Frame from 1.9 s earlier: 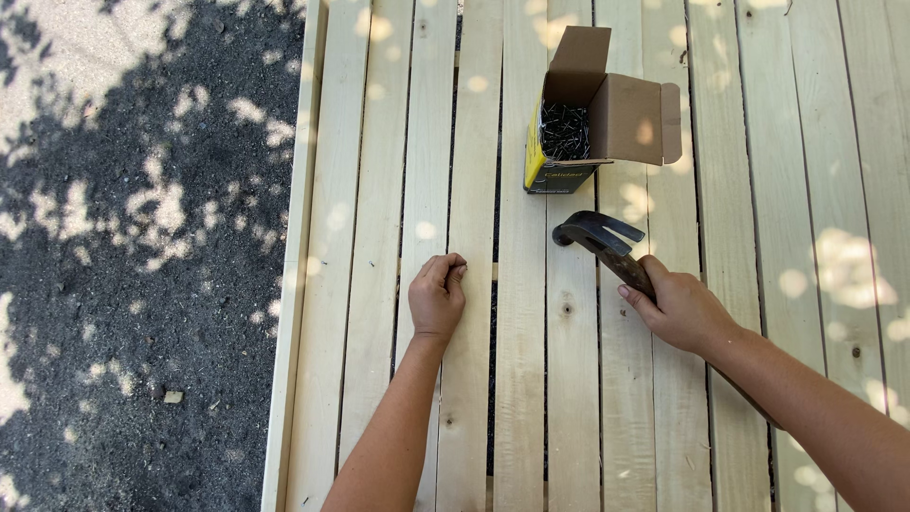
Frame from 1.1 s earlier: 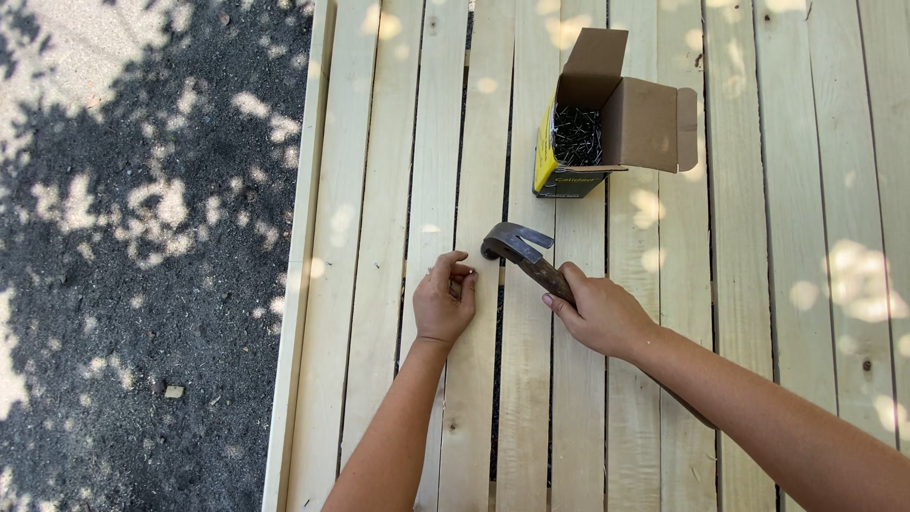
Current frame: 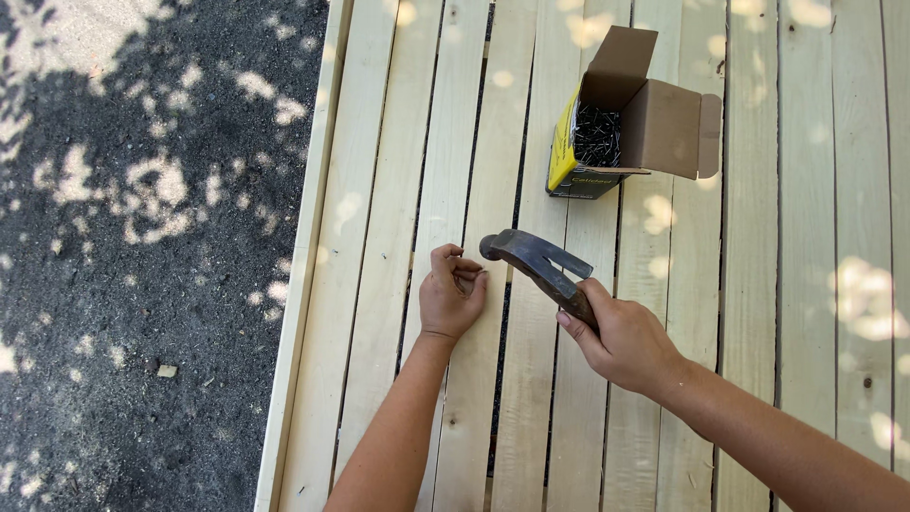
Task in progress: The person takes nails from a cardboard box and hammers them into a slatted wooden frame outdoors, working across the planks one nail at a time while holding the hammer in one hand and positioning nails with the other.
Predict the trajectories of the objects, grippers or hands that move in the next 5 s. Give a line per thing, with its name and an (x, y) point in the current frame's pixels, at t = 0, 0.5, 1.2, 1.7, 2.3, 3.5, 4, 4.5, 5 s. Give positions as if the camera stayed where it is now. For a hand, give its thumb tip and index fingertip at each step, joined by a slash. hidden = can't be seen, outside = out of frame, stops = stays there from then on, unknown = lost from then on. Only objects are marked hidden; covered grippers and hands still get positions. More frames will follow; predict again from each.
claw hammer with wooden handle: (572, 300) (566, 300) (569, 303) (547, 295) (581, 302) (562, 291) (595, 301) (580, 301) (535, 282)
left hand: (482, 273)/(460, 253) (454, 273)/(449, 254) (449, 268)/(451, 260) (448, 264)/(450, 258) (485, 262)/(476, 254) (457, 269)/(455, 261) (454, 271)/(455, 262) (453, 269)/(454, 261) (447, 275)/(448, 262)
right hand: (561, 318)/(573, 304) (553, 318)/(567, 302) (555, 319)/(570, 304) (544, 315)/(569, 314) (575, 320)/(598, 322) (566, 312)/(588, 310) (588, 320)/(604, 321) (571, 318)/(589, 313) (539, 302)/(557, 301)

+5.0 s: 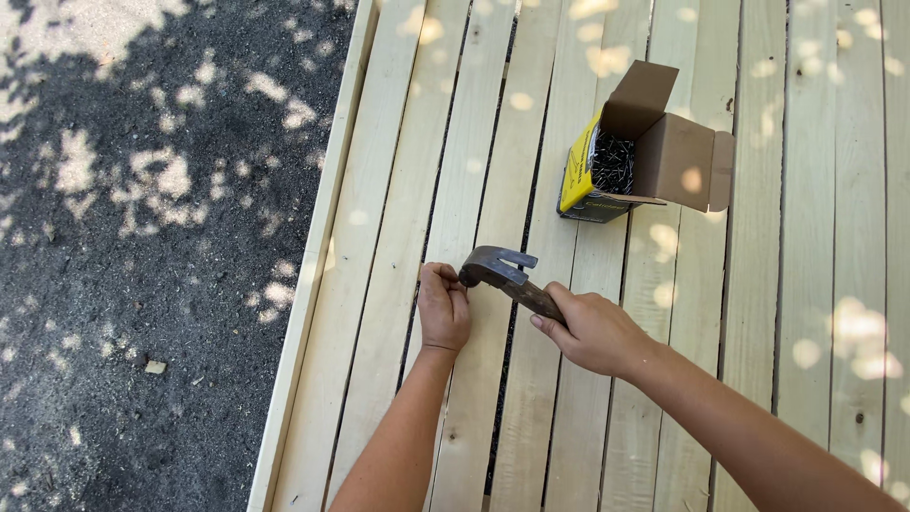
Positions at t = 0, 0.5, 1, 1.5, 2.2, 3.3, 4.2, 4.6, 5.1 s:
claw hammer with wooden handle: (540, 302) (571, 319) (596, 318) (587, 327) (587, 332) (646, 300) (686, 289) (695, 289) (642, 316)
left hand: (452, 289)/(454, 276) (448, 291)/(449, 279) (445, 292)/(446, 281) (443, 293)/(443, 284) (441, 292)/(440, 283) (470, 275)/(476, 260) (583, 151)/(584, 159) (626, 128)/(617, 131) (536, 298)/(537, 302)
right hand: (544, 322)/(561, 322) (571, 335)/(589, 333) (588, 335)/(604, 333) (573, 341)/(589, 338) (578, 347)/(597, 344) (634, 315)/(643, 335) (669, 293)/(656, 305) (674, 294)/(666, 305) (605, 325)/(619, 325)

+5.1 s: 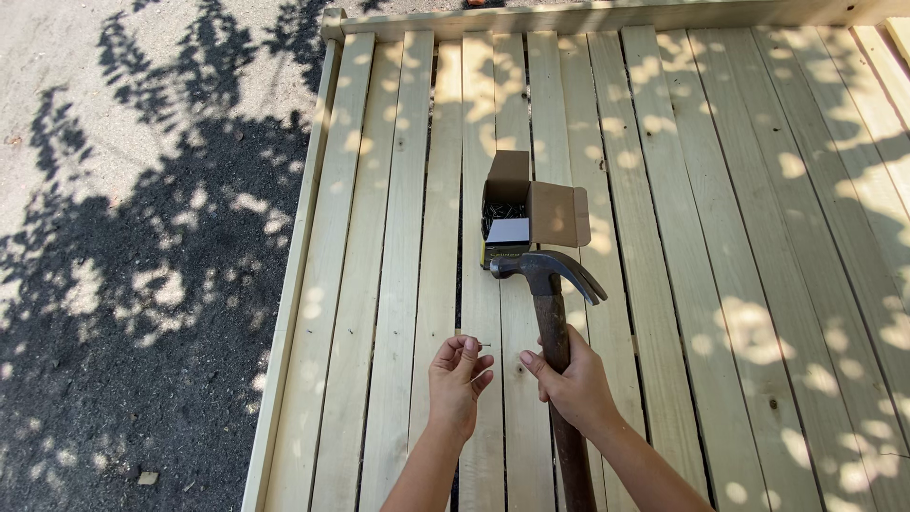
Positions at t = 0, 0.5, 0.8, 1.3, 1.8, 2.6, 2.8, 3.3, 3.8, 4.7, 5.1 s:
claw hammer with wooden handle: (555, 338) (538, 342) (538, 348) (541, 353) (544, 359) (552, 364) (551, 370) (552, 369) (550, 371) (559, 384) (554, 382)
small metal nail: (483, 344) (504, 373) (510, 375) (518, 385) (477, 332) (481, 336) stops
left hand: (474, 340)/(477, 344) (500, 370)/(505, 377) (514, 377)/(513, 376) (522, 389)/(520, 390) (480, 337)/(476, 335) (481, 339)/(480, 337) (479, 340)/(479, 337) (477, 340)/(477, 338) (481, 341)/(480, 340) (480, 343)/(479, 342) (464, 345)/(465, 342)
right hand: (526, 351)/(540, 350) (512, 366)/(524, 348) (515, 367)/(523, 356) (517, 373)/(525, 360) (524, 379)/(533, 375) (538, 374)/(555, 381) (538, 379)/(556, 383) (541, 379)/(556, 381) (540, 380)/(553, 379) (549, 396)/(562, 385) (544, 394)/(559, 390)

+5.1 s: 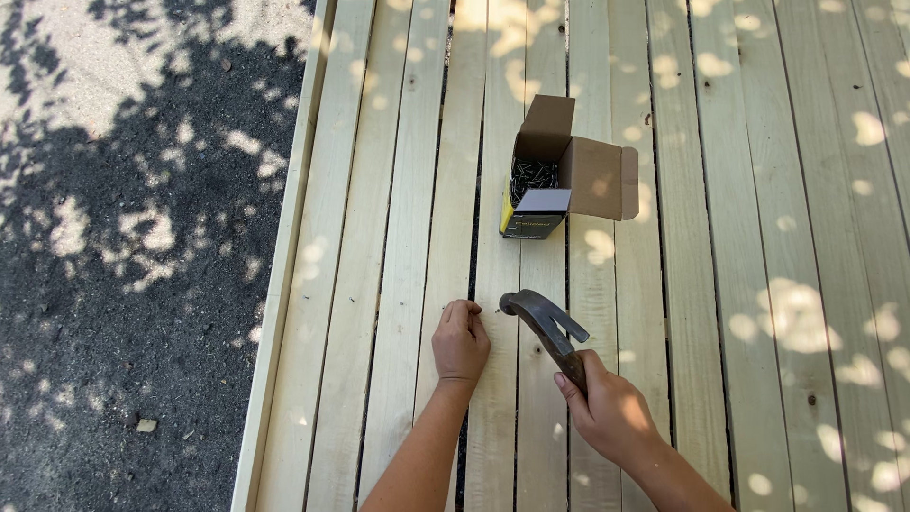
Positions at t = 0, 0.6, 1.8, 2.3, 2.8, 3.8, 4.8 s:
claw hammer with wooden handle: (570, 363) (560, 366) (553, 367) (568, 362) (555, 359) (635, 317) (630, 340)
left hand: (472, 314)/(473, 311) (473, 308)/(465, 311) (465, 326)/(462, 311) (476, 325)/(467, 311) (468, 322)/(464, 309) (523, 172)/(524, 181) (468, 277)/(458, 286)
right hand: (559, 375)/(575, 371) (547, 375)/(565, 370) (551, 368)/(544, 385) (555, 372)/(558, 387) (544, 369)/(561, 373) (614, 324)/(619, 344) (609, 344)/(614, 362)

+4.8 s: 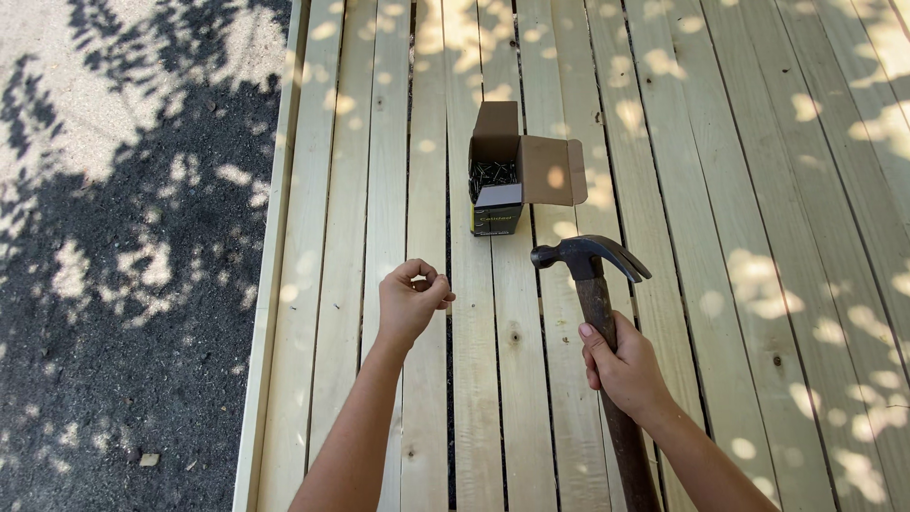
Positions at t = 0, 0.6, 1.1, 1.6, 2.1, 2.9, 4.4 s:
claw hammer with wooden handle: (600, 320) (598, 328) (601, 330) (599, 331) (591, 341) (582, 351) (595, 358)
small metal nail: (444, 290) (514, 304) stops
left hand: (445, 276)/(436, 285) (513, 304)/(511, 300) (510, 304)/(509, 302) (512, 305)/(509, 304) (515, 311)/(501, 288) (514, 312)/(497, 293) (511, 339)/(507, 334)
right hand: (581, 325)/(588, 343) (579, 335)/(590, 352) (584, 339)/(592, 354) (581, 339)/(589, 352) (575, 351)/(584, 358) (570, 361)/(584, 364) (575, 365)/(592, 363)

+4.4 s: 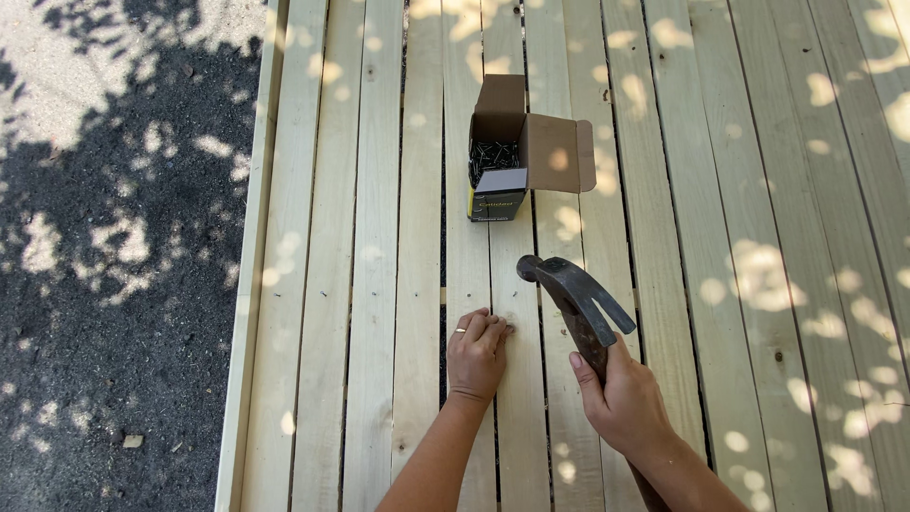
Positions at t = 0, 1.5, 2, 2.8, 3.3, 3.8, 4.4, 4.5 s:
claw hammer with wooden handle: (594, 350) (610, 274) (619, 280) (631, 267) (539, 234) (510, 228) (514, 235) (524, 229)
small metal nail: hidden hidden hidden (508, 151) (404, 156) (446, 221) (452, 238) (466, 232)
left hand: (506, 328)/(503, 322) (489, 157)/(498, 148) (487, 149)/(489, 156) (510, 156)/(501, 158) (392, 156)/(398, 146) (431, 219)/(436, 114) (437, 251)/(426, 164) (448, 233)/(435, 174)
right hand: (573, 357)/(591, 354) (592, 282)/(596, 300) (600, 288)/(604, 309) (606, 275)/(611, 292) (503, 218)/(510, 221) (459, 217)/(473, 222) (460, 220)/(477, 216) (472, 207)/(487, 206)

